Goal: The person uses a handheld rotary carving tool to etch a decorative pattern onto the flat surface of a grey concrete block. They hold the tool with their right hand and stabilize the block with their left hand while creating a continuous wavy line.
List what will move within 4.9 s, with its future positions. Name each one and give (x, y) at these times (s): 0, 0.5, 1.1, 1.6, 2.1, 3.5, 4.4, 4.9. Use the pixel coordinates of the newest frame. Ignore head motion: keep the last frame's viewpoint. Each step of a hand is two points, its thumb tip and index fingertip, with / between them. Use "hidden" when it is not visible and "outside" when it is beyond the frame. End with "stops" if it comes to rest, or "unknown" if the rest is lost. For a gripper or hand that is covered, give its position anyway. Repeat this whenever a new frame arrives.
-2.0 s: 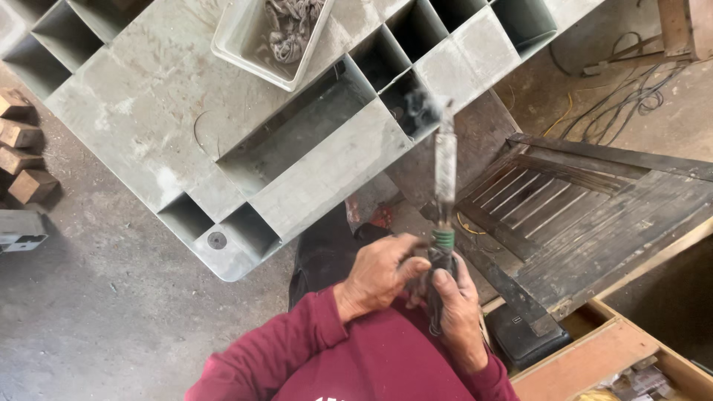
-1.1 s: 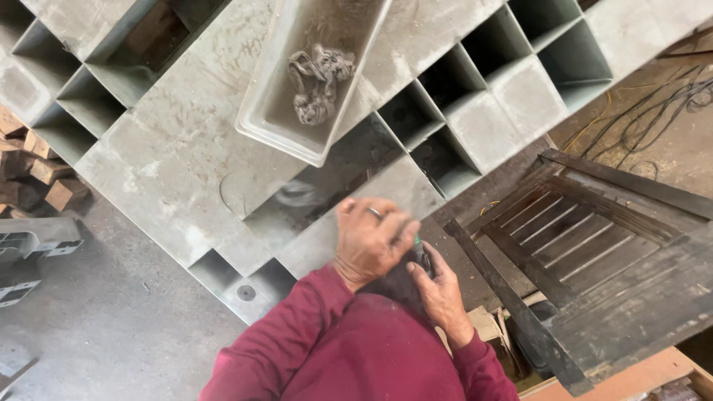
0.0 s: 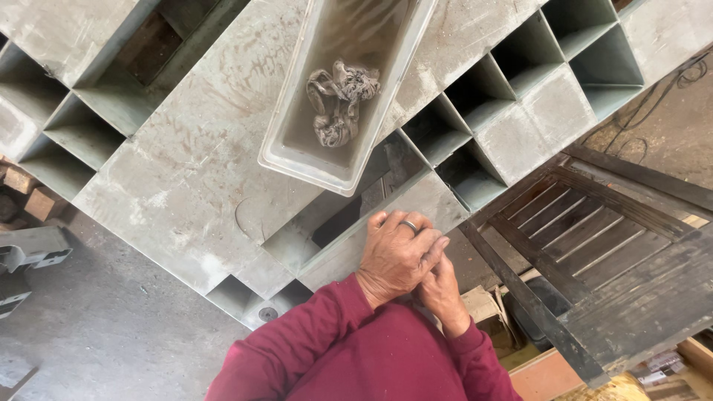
left hand: (445, 241)/(436, 239) (439, 236)/(433, 224) (409, 213)/(388, 188) stops
right hand: (415, 257)/(412, 247) (411, 261)/(410, 242) (416, 266)/(434, 238) (419, 282)/(431, 250) (413, 266)/(431, 236) (416, 277)/(432, 248) (409, 274)/(433, 241) (417, 289)/(431, 255)

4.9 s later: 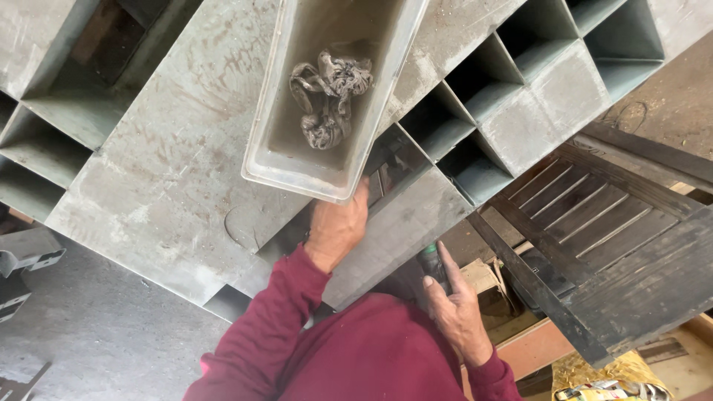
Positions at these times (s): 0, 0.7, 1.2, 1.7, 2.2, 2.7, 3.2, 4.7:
soldering iron with green collar and black handle: (430, 256) (432, 257) (446, 252) (449, 245) (459, 240) (464, 241) (468, 240) (443, 251)
wet grey crumpled rag: (345, 76) (345, 76) (317, 79) (278, 83) (349, 242) hidden hidden (362, 203)
left hand: (367, 186)/(364, 186) (362, 246)/(364, 211) (333, 122)/(353, 95) (233, 75)/(267, 40) (380, 243)/(370, 227) (386, 158)/(373, 132) (395, 150)/(405, 138) (357, 213)/(356, 197)
right hand: (428, 281)/(441, 244) (422, 266)/(438, 237) (441, 280)/(455, 240) (452, 285)/(462, 244) (467, 284)/(475, 244) (471, 284)/(480, 243) (474, 285)/(484, 246) (432, 259)/(448, 228)

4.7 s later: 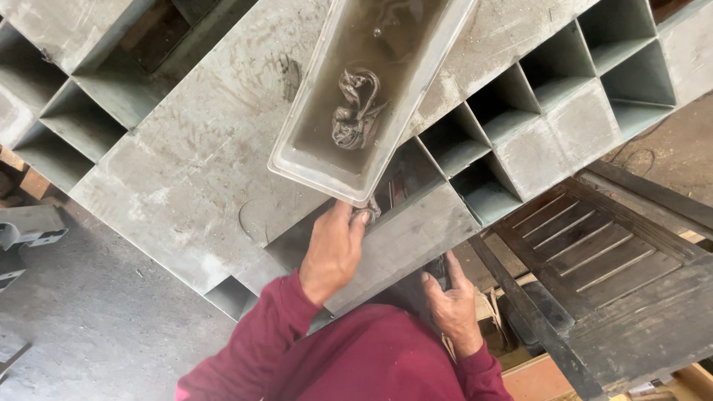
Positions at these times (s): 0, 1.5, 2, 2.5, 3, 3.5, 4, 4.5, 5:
soldering iron with green collar and black handle: (437, 270) (437, 266) (440, 265) (437, 267) (442, 264) (439, 264) (450, 259) (453, 243) (521, 251)
wet grey crumpled rag: (368, 209) (329, 128) stops
left hand: (361, 219)/(362, 203) (375, 175)/(374, 170) (379, 175)/(376, 169) (383, 172)/(379, 166) (389, 167)/(384, 160) (388, 162)/(380, 155) (387, 165)/(379, 159) (394, 233)/(370, 212) (263, 248)/(197, 257)
right hand: (425, 276)/(444, 248) (432, 274)/(452, 246) (434, 270)/(453, 244) (430, 267)/(442, 245) (439, 275)/(455, 247) (437, 278)/(451, 250) (447, 270)/(462, 242) (461, 276)/(459, 256) (506, 292)/(510, 277)

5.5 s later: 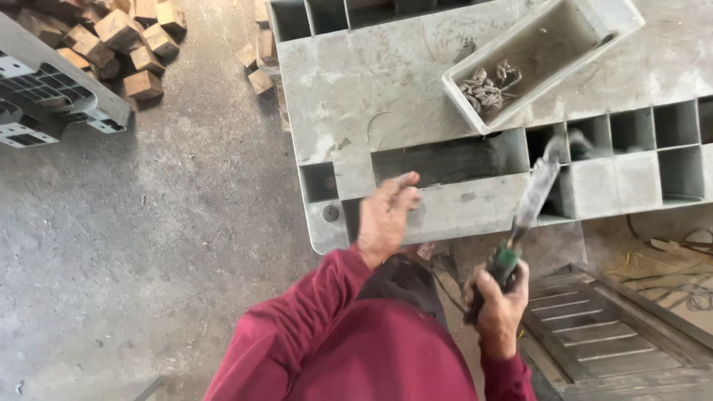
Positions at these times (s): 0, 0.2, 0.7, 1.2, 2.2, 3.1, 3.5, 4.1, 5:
soldering iron with green collar and black handle: (517, 234) (509, 190) (479, 157) (534, 147) (542, 139) (540, 123) (544, 120) (534, 122) (526, 120)
wet grey crumpled rag: (481, 91) (481, 91) (481, 91) (481, 91) (513, 62) (372, 115) (365, 114) (391, 96) (389, 115)
left hand: (411, 187)/(410, 172) (419, 166)/(411, 156) (408, 153)/(406, 152) (470, 127)/(466, 99) (526, 68)/(518, 56) (375, 141)/(364, 94) (352, 133)/(367, 108) (380, 104)/(390, 94) (386, 122)/(389, 110)
right hand: (481, 274)/(497, 262) (474, 225)/(495, 210) (462, 202)/(479, 179) (503, 197)/(514, 178) (514, 185)/(526, 169) (501, 166)/(520, 151) (501, 163)/(519, 149) (499, 166)/(516, 150) (493, 166)/(510, 151)

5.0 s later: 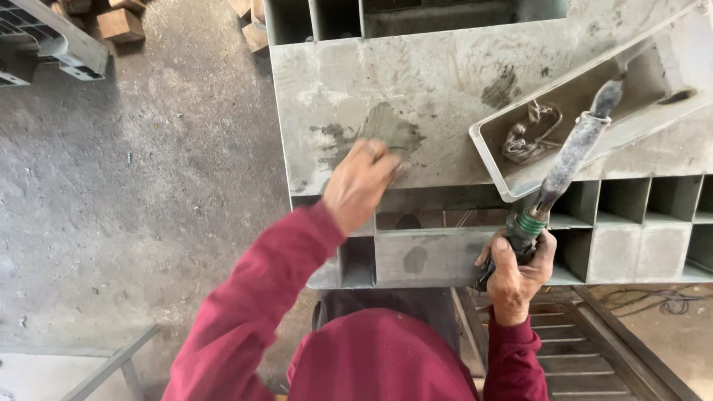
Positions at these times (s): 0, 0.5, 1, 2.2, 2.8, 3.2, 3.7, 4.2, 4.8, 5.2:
soldering iron with green collar and black handle: (546, 198) (547, 206) (539, 206) (549, 228) (458, 272) (419, 262) (405, 245) (396, 237) (433, 248) (450, 203)
wet grey crumpled rag: (396, 167) (376, 193) (365, 179) (432, 210) (538, 128) stops
left hand: (391, 177)/(396, 166) (377, 190)/(384, 179) (364, 177)/(369, 167) (432, 222)/(434, 206) (393, 147)/(402, 77) (390, 157)/(406, 80) (393, 130)/(404, 81) (395, 130)/(405, 83) (368, 91)/(368, 58) (374, 204)/(397, 191)
right hand: (501, 243)/(522, 228) (501, 245)/(524, 229) (497, 246)/(519, 229) (501, 274)/(523, 251) (441, 320)/(472, 284) (419, 310)/(438, 281) (403, 292)/(423, 266) (392, 283)/(412, 254) (432, 298)/(449, 265) (465, 254)/(469, 215)

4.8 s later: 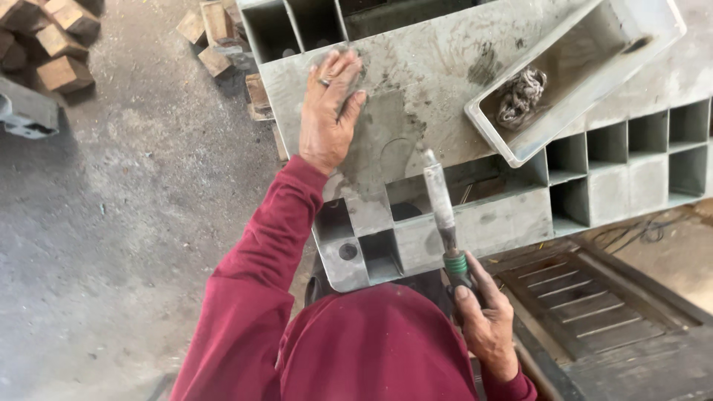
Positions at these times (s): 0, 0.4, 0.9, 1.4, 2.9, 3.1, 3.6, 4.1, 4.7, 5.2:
soldering iron with green collar and black handle: (449, 239) (463, 195) (466, 202) (472, 208) (463, 199) (463, 198) (461, 198) (468, 205) (474, 205) (472, 201)
left hand: (367, 98)/(363, 64) (388, 209)/(403, 190) (360, 205)/(377, 164) (356, 205)/(377, 163) (348, 199)/(372, 161) (348, 199)/(372, 160) (350, 198)/(374, 160) (351, 197)/(375, 160) stops
right hand: (459, 286)/(467, 252) (488, 241)/(482, 203) (500, 244)/(487, 204) (508, 245)/(500, 209) (506, 228)/(485, 197) (506, 230)/(487, 196) (504, 229)/(484, 196) (508, 236)/(494, 199) (513, 236)/(499, 203) (508, 229)/(495, 193)

